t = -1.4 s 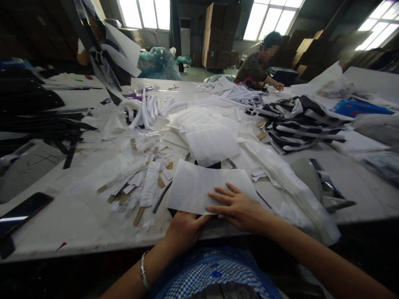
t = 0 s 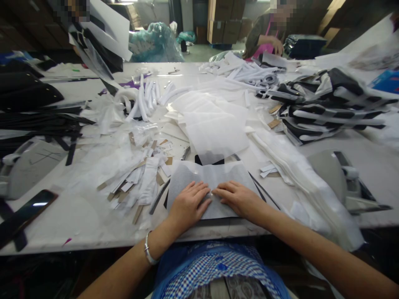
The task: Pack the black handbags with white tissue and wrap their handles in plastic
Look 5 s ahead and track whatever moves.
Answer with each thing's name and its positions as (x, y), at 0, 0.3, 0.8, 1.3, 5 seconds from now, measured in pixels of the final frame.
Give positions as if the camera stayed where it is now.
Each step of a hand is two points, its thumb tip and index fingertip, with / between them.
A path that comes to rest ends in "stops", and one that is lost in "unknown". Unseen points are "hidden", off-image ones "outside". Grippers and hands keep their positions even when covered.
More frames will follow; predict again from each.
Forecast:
white tissue sheet: (216, 137) (216, 137) (216, 137) (216, 137) (217, 99)
right hand: (221, 199)/(211, 192) (223, 201)/(212, 199) (223, 200)/(211, 197) (222, 201)/(212, 198) (205, 110)/(200, 107)

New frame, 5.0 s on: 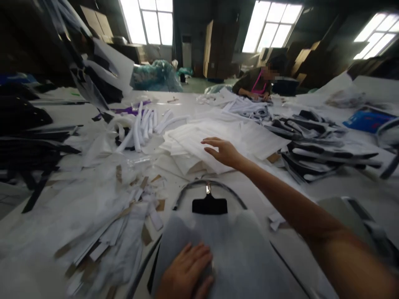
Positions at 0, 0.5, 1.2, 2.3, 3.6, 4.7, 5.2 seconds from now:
white tissue wrapping sheet: (215, 253) (217, 265) (218, 290) (214, 262) (213, 259) (216, 262) (214, 255)
white tissue sheet: (218, 143) (222, 151) stops
left hand: (207, 279)/(212, 259) (211, 289)/(215, 267) outside/(219, 296) outside/(219, 297) outside/(220, 296) outside/(222, 298) outside/(222, 291)
right hand: (205, 152)/(199, 147) (238, 292)/(220, 272) outside/(226, 294) outside/(219, 280) (229, 283)/(216, 268) (233, 289)/(217, 267) (235, 285)/(219, 259)

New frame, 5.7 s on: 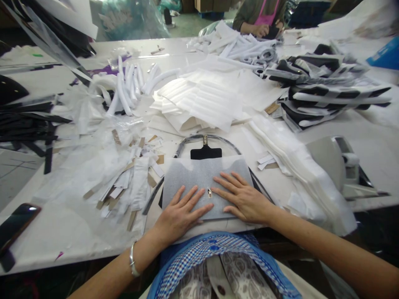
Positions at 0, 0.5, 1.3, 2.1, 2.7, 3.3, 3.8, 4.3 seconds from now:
white tissue wrapping sheet: (208, 187) (209, 183) (208, 179) (208, 183) (208, 180) (209, 191) (214, 193) (208, 203)
left hand: (202, 220)/(212, 205) (189, 199)/(197, 187) (196, 176)/(194, 167) (197, 170)/(201, 160) (206, 190)/(207, 177) (209, 215)/(208, 180) (209, 217)/(207, 183) (209, 218)/(207, 188)
right hand: (223, 208)/(213, 190) (223, 203)/(214, 185) (225, 169)/(222, 168) (222, 167)/(213, 161) (216, 194)/(211, 175) (218, 198)/(209, 180) (204, 143)/(202, 140) (215, 196)/(205, 195)

